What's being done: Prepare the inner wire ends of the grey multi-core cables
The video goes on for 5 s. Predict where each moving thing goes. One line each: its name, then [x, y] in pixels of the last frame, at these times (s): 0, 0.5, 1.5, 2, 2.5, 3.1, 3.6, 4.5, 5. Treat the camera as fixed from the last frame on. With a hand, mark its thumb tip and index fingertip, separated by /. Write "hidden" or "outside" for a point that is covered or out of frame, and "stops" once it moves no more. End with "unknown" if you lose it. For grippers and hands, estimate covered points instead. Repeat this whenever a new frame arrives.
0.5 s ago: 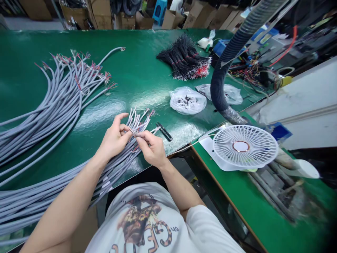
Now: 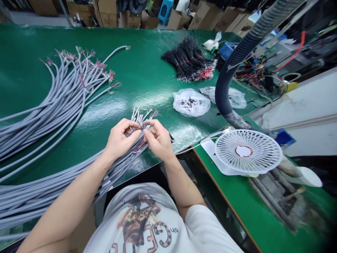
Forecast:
right hand: [145, 130]/[142, 125] [145, 129]/[140, 122] [147, 123]/[143, 117] [148, 138]/[148, 120] [147, 138]/[140, 127] [147, 137]/[140, 126] [148, 124]/[144, 114] [155, 122]/[151, 110] [149, 126]/[144, 115]

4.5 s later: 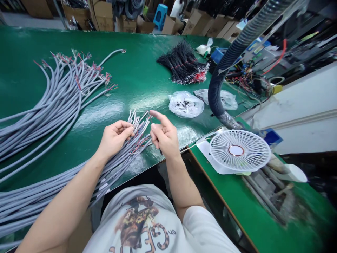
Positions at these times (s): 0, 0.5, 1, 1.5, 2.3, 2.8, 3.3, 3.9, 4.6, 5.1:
left hand: [136, 128]/[133, 130] [137, 131]/[134, 132] [132, 129]/[129, 127] [125, 128]/[124, 130] [127, 130]/[127, 132] [128, 129]/[125, 132] [128, 128]/[124, 133] [129, 129]/[124, 132] [128, 128]/[123, 132] [129, 130]/[126, 133]
right hand: [151, 124]/[147, 112] [145, 127]/[141, 117] [138, 130]/[138, 131] [143, 128]/[137, 126] [135, 134]/[129, 131] [135, 134]/[129, 134] [134, 133]/[129, 134] [134, 132]/[130, 131] [136, 133]/[131, 132] [134, 131]/[130, 131]

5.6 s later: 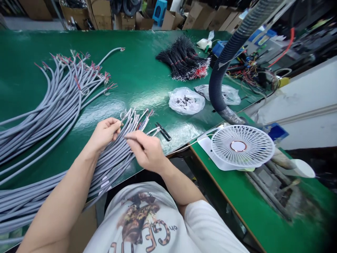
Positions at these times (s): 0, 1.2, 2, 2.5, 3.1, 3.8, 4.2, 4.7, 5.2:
grey multi-core cable: [121, 123] [123, 123] [134, 133] [136, 134] [135, 134] [139, 131] [141, 131] [141, 127] [133, 132]
left hand: [123, 122]/[121, 126] [126, 125]/[123, 127] [134, 134]/[130, 128] [135, 135]/[130, 127] [135, 135]/[128, 131] [132, 132]/[135, 133] [132, 132]/[141, 132] [137, 135]/[144, 130] [132, 132]/[125, 109]
right hand: [129, 144]/[122, 144] [128, 146]/[122, 144] [145, 135]/[140, 134] [144, 135]/[139, 136] [138, 135]/[136, 139] [144, 134]/[142, 134] [142, 133]/[143, 134] [143, 129]/[143, 131] [146, 137]/[142, 134]

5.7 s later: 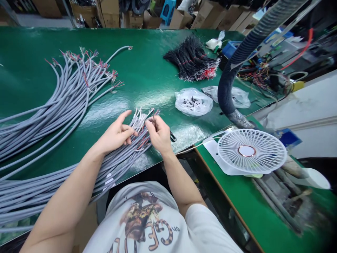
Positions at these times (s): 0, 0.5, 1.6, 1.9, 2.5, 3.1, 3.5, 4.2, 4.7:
grey multi-core cable: [147, 122] [135, 130] [136, 130] [136, 129] [139, 125] stops
left hand: [135, 133]/[131, 112] [134, 128]/[129, 117] [136, 131]/[130, 126] [135, 130]/[130, 127] [140, 127]/[137, 127] stops
right hand: [147, 122]/[145, 124] [141, 133]/[134, 132] [139, 130]/[137, 130] [142, 127]/[142, 129] [145, 128]/[138, 126] [147, 131]/[138, 120] [146, 130]/[135, 122] [147, 131]/[138, 122] [147, 134]/[140, 121]

